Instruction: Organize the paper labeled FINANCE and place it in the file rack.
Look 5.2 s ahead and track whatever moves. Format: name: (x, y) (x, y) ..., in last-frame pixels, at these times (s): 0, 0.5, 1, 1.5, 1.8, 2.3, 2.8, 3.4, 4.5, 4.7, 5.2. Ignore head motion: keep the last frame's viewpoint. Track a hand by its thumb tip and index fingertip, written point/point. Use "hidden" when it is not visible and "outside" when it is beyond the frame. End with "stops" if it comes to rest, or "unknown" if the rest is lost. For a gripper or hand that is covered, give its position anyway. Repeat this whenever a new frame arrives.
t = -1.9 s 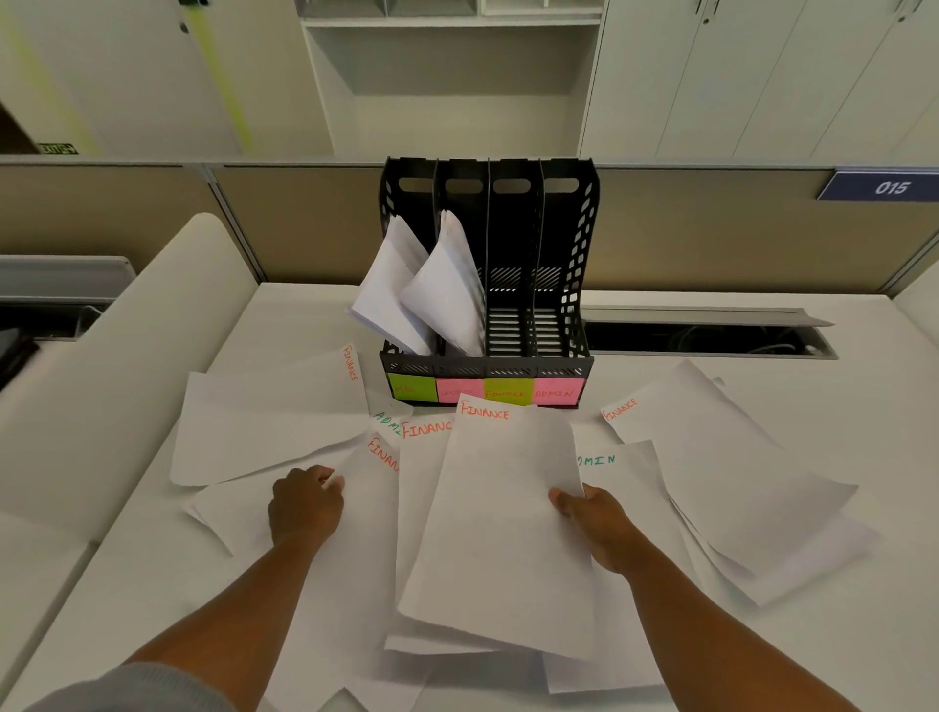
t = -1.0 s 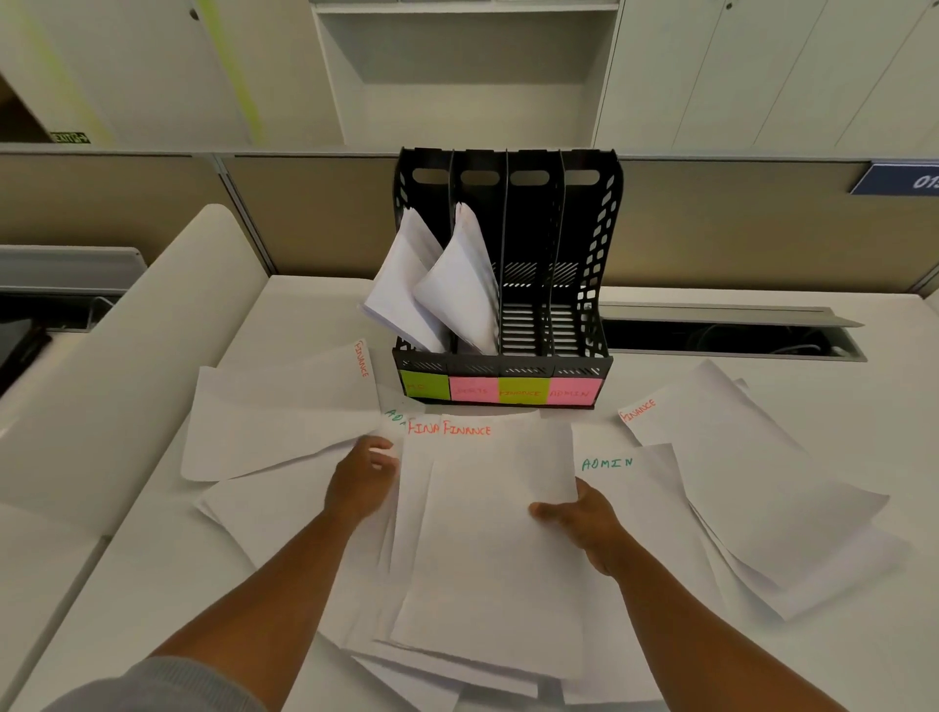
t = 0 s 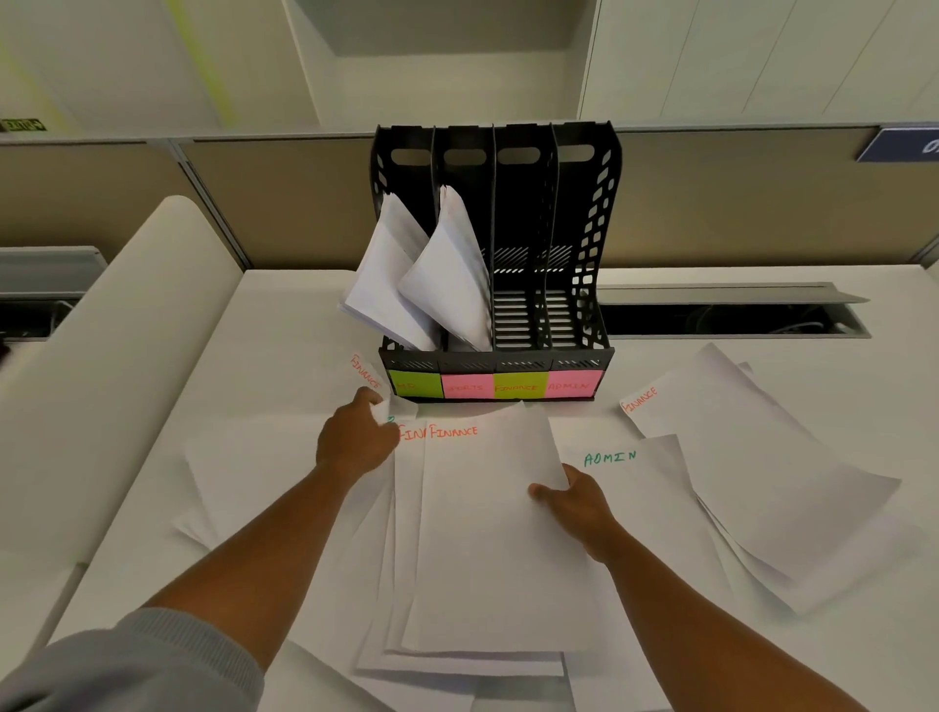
stack of FINANCE papers: (491, 536) (501, 549) (510, 526) (539, 521) (544, 535) (552, 537) (557, 533) (550, 525) (559, 523) (551, 521) (531, 486)
sheet labeled FINANCE: (291, 404) (456, 541) (515, 523) hidden hidden hidden hidden hidden hidden hidden hidden
sheet labeled FINANCE: (756, 458) (756, 458) (756, 458) (756, 458) (756, 458) (756, 458) (764, 451) (726, 434) (575, 538) (567, 540) hidden
left hand: (393, 429)/(378, 402) (496, 440)/(501, 449) (461, 424)/(424, 423) (502, 464)/(486, 460) (506, 479)/(491, 474) (509, 484)/(496, 479) (517, 482)/(507, 478) (506, 478)/(499, 471) (517, 464)/(505, 445) (504, 470)/(492, 456) (475, 426)/(473, 426)
right hand: (532, 484)/(536, 473) (523, 464)/(527, 475) (566, 473)/(560, 461) (625, 443)/(617, 464) (645, 455)/(658, 451) (636, 438)/(651, 421) (660, 432)/(659, 428) (642, 407)/(655, 414) (516, 451)/(515, 452) (565, 433)/(573, 427) (577, 443)/(577, 442)

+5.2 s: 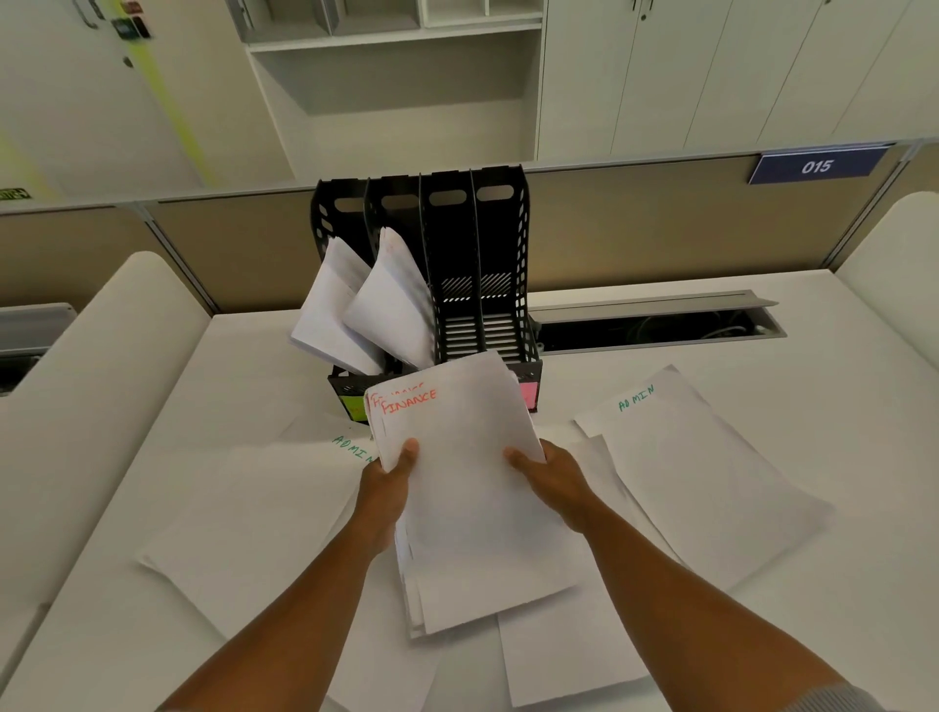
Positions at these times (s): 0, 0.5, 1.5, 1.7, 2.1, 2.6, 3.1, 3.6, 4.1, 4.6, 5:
stack of FINANCE papers: (469, 492) (473, 394) (459, 411) (460, 411) (459, 417) (451, 414) (464, 375) (454, 408) (440, 373) (493, 251) (446, 233)
left hand: (413, 439)/(415, 440) (434, 389)/(429, 387) (425, 395)/(385, 378) (410, 374)/(380, 363) (362, 347)/(379, 356) (335, 348)/(377, 363) (426, 375)/(400, 358) (421, 419)/(400, 402) (398, 384)/(384, 378) (397, 434)/(390, 420) (388, 457)/(373, 445)
right hand: (507, 448)/(513, 448) (510, 382)/(519, 376) (498, 417)/(509, 401) (503, 408)/(508, 400) (503, 416)/(510, 404) (504, 418)/(511, 404) (499, 384)/(505, 369) (500, 425)/(494, 416) (496, 388)/(491, 382) (531, 310)/(523, 315) (484, 302)/(483, 300)

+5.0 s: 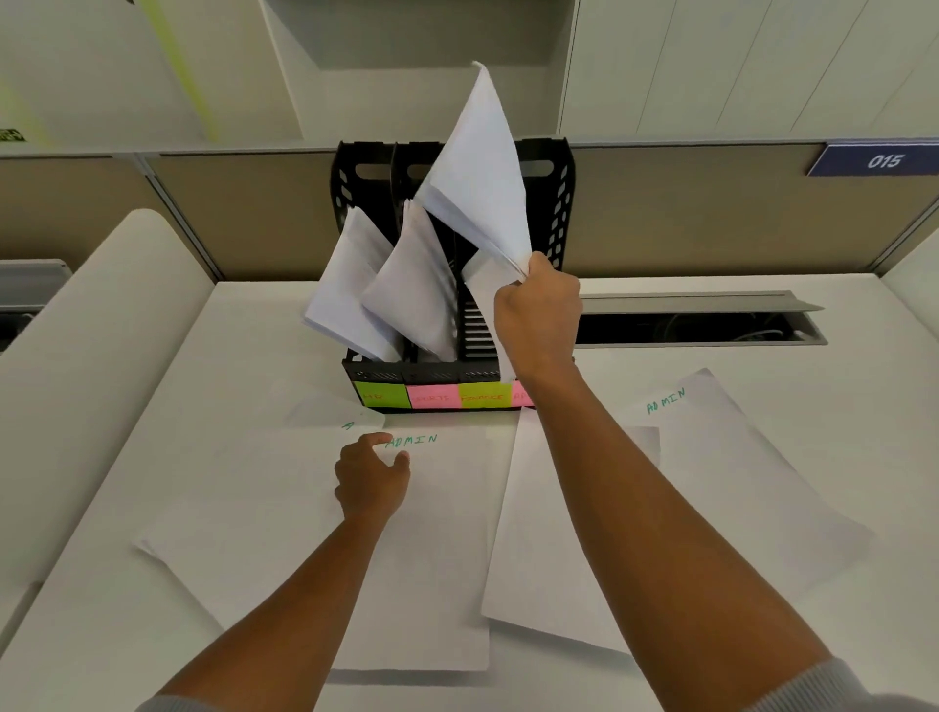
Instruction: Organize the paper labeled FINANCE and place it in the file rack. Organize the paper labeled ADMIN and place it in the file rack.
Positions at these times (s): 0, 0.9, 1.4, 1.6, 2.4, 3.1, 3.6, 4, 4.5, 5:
stack of FINANCE papers: (487, 213) (424, 222) (467, 211) (462, 237) (468, 288) stops
stack of ADMIN papers: (420, 543) (420, 543) (420, 543) (420, 543) (420, 543) (390, 569) (380, 544) (379, 542) (411, 548) (437, 559)
sheet labeled ADMIN: (252, 514) (252, 514) (252, 514) (252, 514) (252, 514) (252, 552) (281, 562) (289, 572) hidden hidden
sheet labeled ADMIN: (569, 531) (569, 531) (569, 531) (569, 531) (569, 531) (569, 531) (569, 531) (569, 531) (569, 531) (603, 550)
left hand: (403, 450)/(387, 435) (394, 454)/(381, 442) (392, 454)/(380, 442) (389, 457)/(379, 443) (343, 474)/(300, 466) (269, 459)/(252, 465) (314, 482)/(295, 514) (306, 469)/(260, 471) (369, 499)/(357, 491) (394, 511)/(382, 506)
right hand: (526, 294)/(525, 292) (475, 310)/(474, 293) (501, 291)/(496, 275) (492, 310)/(483, 299) (468, 421)/(475, 425) (459, 505)/(463, 504) (464, 498)/(459, 504) (471, 502)/(467, 504) (492, 485)/(520, 470) (528, 540)/(533, 539)

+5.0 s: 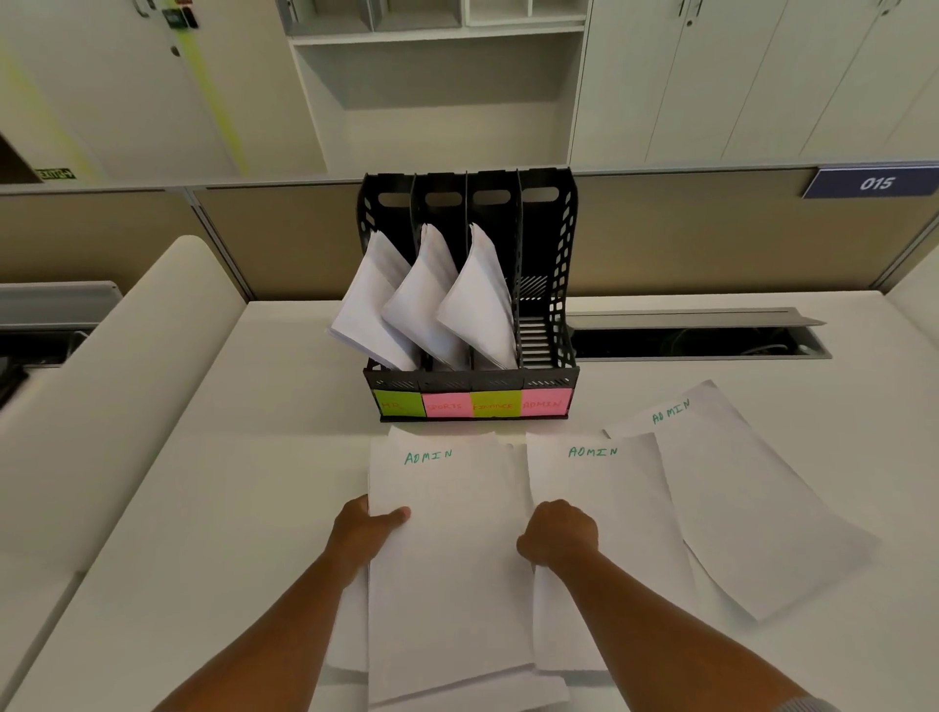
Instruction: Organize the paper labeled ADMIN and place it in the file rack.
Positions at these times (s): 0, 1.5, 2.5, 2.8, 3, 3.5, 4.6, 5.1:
stack of ADMIN papers: (449, 561) (577, 569) (572, 568) (582, 566) (576, 562) (547, 514) (519, 381) (528, 367)
sheet labeled ADMIN: (744, 496) (744, 495) (633, 507) (598, 533) (589, 529) (535, 494) hidden hidden
left hand: (409, 511)/(398, 507) (522, 511)/(504, 501) (512, 495)/(500, 488) (531, 476)/(518, 482) (529, 502)/(515, 487) (484, 468)/(480, 467) (501, 376)/(468, 364) (500, 369)/(464, 358)
right hand: (536, 541)/(542, 541) (658, 505)/(680, 495) (563, 514)/(584, 525) (521, 530)/(525, 532) (530, 524)/(537, 522) (580, 460)/(607, 465) (547, 394)/(566, 378) (553, 385)/(558, 373)

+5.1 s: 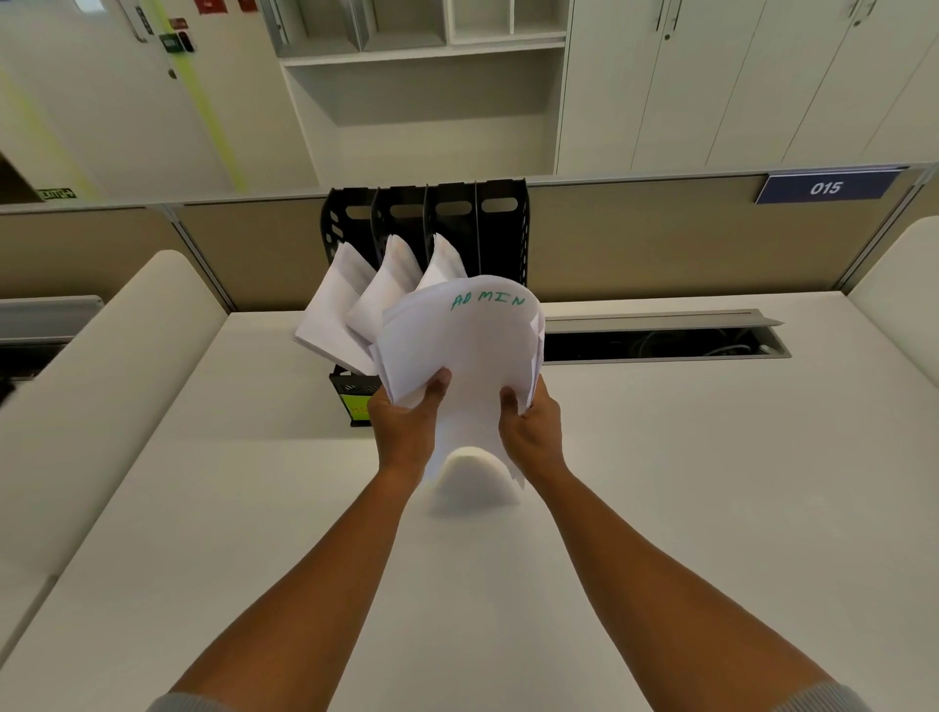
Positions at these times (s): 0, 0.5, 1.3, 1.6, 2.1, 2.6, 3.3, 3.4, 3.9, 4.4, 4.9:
stack of ADMIN papers: (467, 367) (461, 409) (452, 404) (453, 403) (457, 405) (459, 381) (460, 404) (460, 400) (465, 407) (450, 358) (529, 227)
left hand: (444, 370)/(414, 360) (451, 430)/(444, 427) (412, 359)/(377, 347) (383, 326)/(379, 342) (346, 342)/(375, 354) (432, 392)/(400, 363) (432, 412)/(414, 398) (433, 409)/(413, 396) (424, 423)/(408, 415) (404, 417)/(394, 413) (434, 446)/(437, 440)
right hand: (502, 385)/(509, 373) (506, 446)/(507, 428) (501, 435)/(505, 420) (494, 413)/(497, 402) (499, 392)/(501, 378) (502, 366)/(505, 358) (503, 410)/(501, 393) (502, 406)/(500, 389) (500, 424)/(500, 425) (507, 373)/(500, 377) (555, 276)/(539, 285)

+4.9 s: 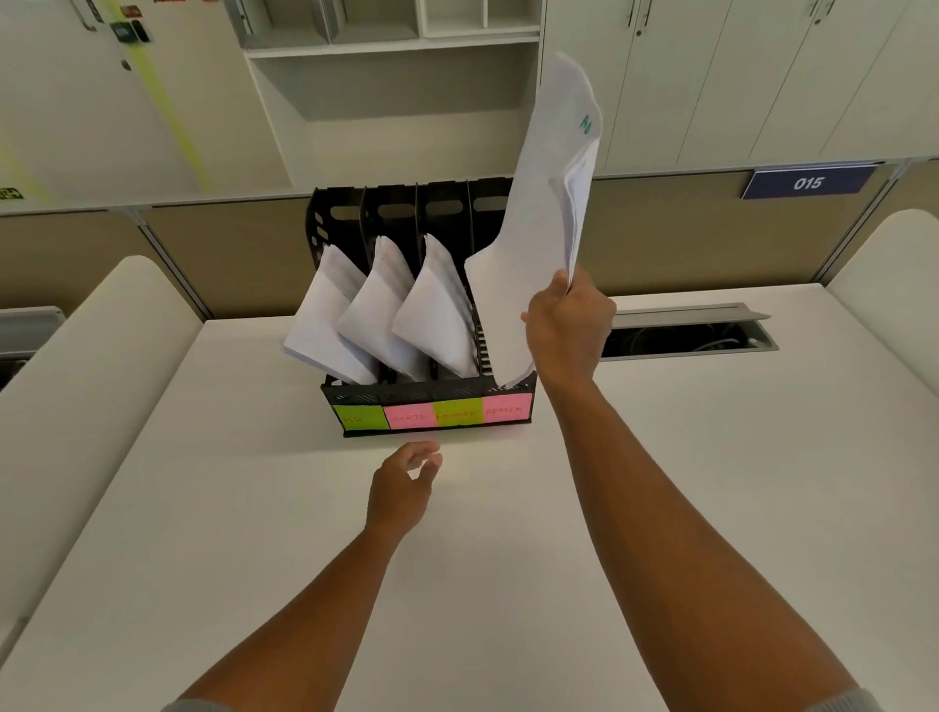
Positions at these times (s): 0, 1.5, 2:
stack of ADMIN papers: (536, 228) (486, 291) (479, 304)
left hand: (436, 456)/(438, 449) (446, 475)/(443, 457) (438, 461)/(436, 443)
right hand: (564, 279)/(546, 288) (507, 340)/(500, 332) (491, 364)/(489, 346)

